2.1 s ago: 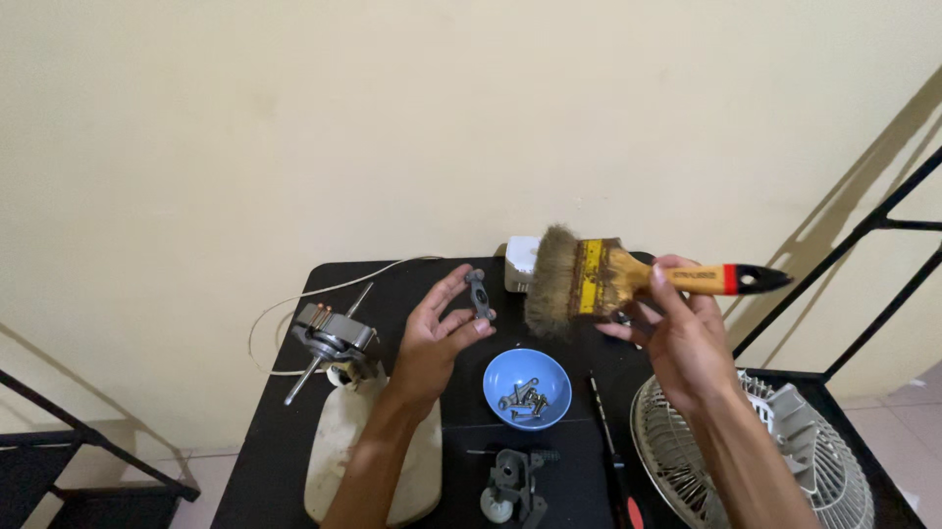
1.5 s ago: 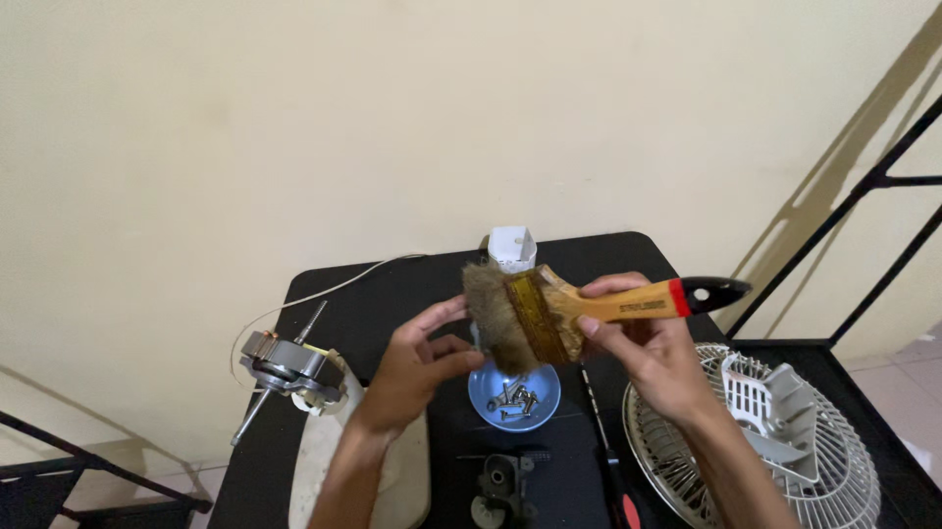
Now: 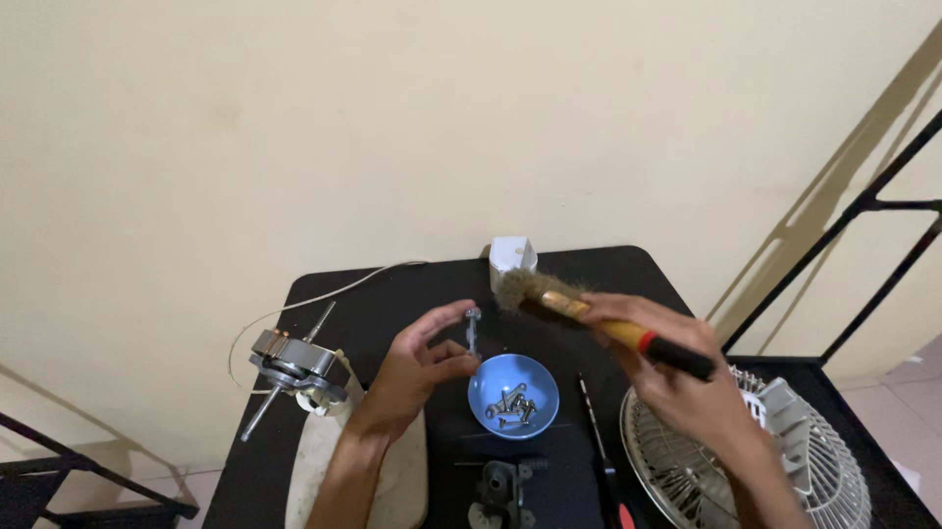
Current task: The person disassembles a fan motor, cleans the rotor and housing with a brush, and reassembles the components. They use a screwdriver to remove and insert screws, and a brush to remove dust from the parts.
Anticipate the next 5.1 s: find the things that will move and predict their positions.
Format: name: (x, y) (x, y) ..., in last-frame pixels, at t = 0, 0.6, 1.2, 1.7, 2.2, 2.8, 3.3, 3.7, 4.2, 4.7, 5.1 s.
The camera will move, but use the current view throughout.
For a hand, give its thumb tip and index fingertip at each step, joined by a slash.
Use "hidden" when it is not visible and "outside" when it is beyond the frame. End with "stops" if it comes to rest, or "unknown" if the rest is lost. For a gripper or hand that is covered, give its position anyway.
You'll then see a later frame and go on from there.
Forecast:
wooden-handled paintbrush: (583, 313) (568, 328) (547, 354) (579, 317) (563, 326) (583, 303) (551, 282) (543, 292) (536, 300) (538, 304) (539, 309)
small gray gearbox cover plate: (473, 332) (483, 346) (473, 319) (482, 326) (475, 320) (464, 317) (463, 308) (459, 309) (469, 314) (472, 320) (480, 330)
left hand: (477, 367)/(473, 307) (502, 376)/(471, 292) (489, 365)/(459, 278) (491, 348)/(479, 293) (469, 335)/(466, 288) (462, 335)/(456, 289) (459, 331)/(455, 285) (454, 332)/(452, 287) (464, 337)/(461, 289) (470, 337)/(463, 296) (473, 346)/(471, 303)
right hand: (600, 343)/(582, 320) (593, 372)/(564, 334) (580, 392)/(548, 366) (596, 350)/(581, 316) (572, 354)/(560, 319) (603, 331)/(588, 289) (571, 299)/(544, 276) (546, 301)/(524, 282) (534, 315)/(522, 297) (532, 331)/(517, 314) (507, 331)/(497, 291)

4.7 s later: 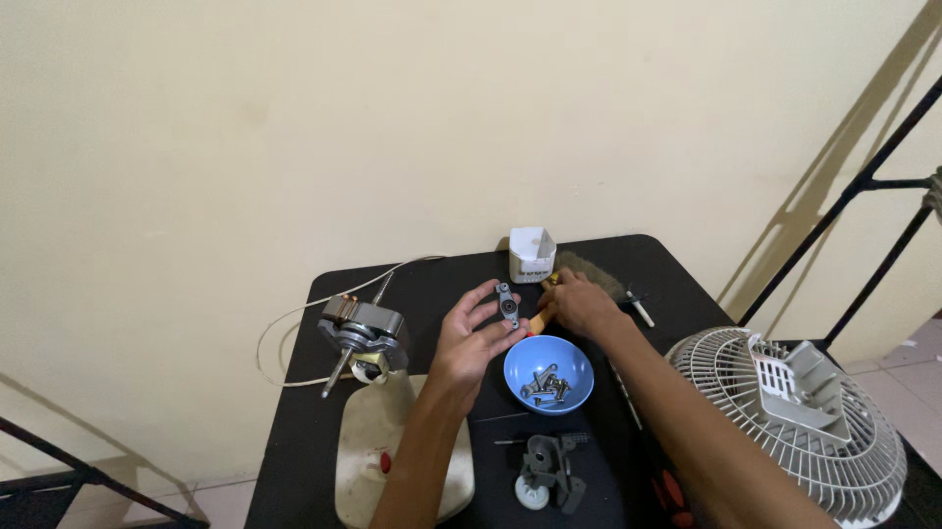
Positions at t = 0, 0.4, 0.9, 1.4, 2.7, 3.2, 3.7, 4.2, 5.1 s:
small gray gearbox cover plate: (508, 306) (515, 316) (561, 336) (598, 326) (597, 358) (590, 355) (585, 353) (575, 348) (564, 351)
dark gray gearbox housing with white gear: (548, 469) (548, 469) (548, 469) (548, 469) (547, 410) (556, 364) (563, 356) (554, 352) (550, 351)
left hand: (508, 322)/(497, 284) (510, 331)/(504, 292) (551, 344)/(551, 307) (573, 394)/(559, 328) (591, 467)/(553, 373) (616, 420)/(571, 324) (620, 394)/(573, 311) (618, 388)/(564, 311) (597, 374)/(544, 311)
right hand: (556, 321)/(539, 306) (544, 314)/(531, 278) (566, 370)/(566, 306) (596, 368)/(594, 290) (600, 402)/(587, 317) (603, 402)/(582, 316) (604, 393)/(581, 312) (591, 388)/(572, 319) (567, 395)/(567, 341)

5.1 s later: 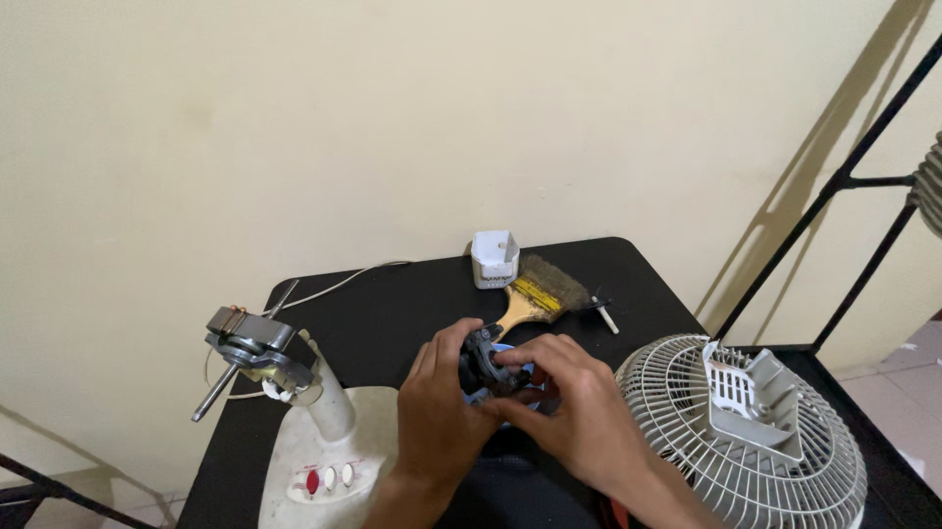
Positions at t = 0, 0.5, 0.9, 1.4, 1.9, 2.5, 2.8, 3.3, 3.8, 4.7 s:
small gray gearbox cover plate: (493, 364) (509, 344) (505, 358) (497, 355) (465, 339) (470, 327) (494, 337) (516, 347) (506, 363) (495, 367)
dark gray gearbox housing with white gear: (486, 364) (499, 346) (498, 372) (490, 376) (464, 361) (472, 349) (501, 354) (524, 355) (511, 370) (500, 382)
left hand: (530, 389)/(472, 323) (499, 361)/(491, 308) (486, 367)/(491, 334) (477, 359)/(473, 354) (453, 349)/(446, 343) (463, 347)/(453, 337) (495, 367)/(474, 350) (500, 367)/(507, 359) (497, 376)/(473, 332) (484, 371)/(481, 343)
right hand: (493, 412)/(497, 355) (523, 382)/(515, 341) (524, 395)/(515, 318) (529, 379)/(511, 344) (533, 366)/(524, 352) (503, 388)/(510, 345) (491, 402)/(520, 302) (507, 396)/(513, 304) (498, 414)/(497, 323) (499, 421)/(492, 330)

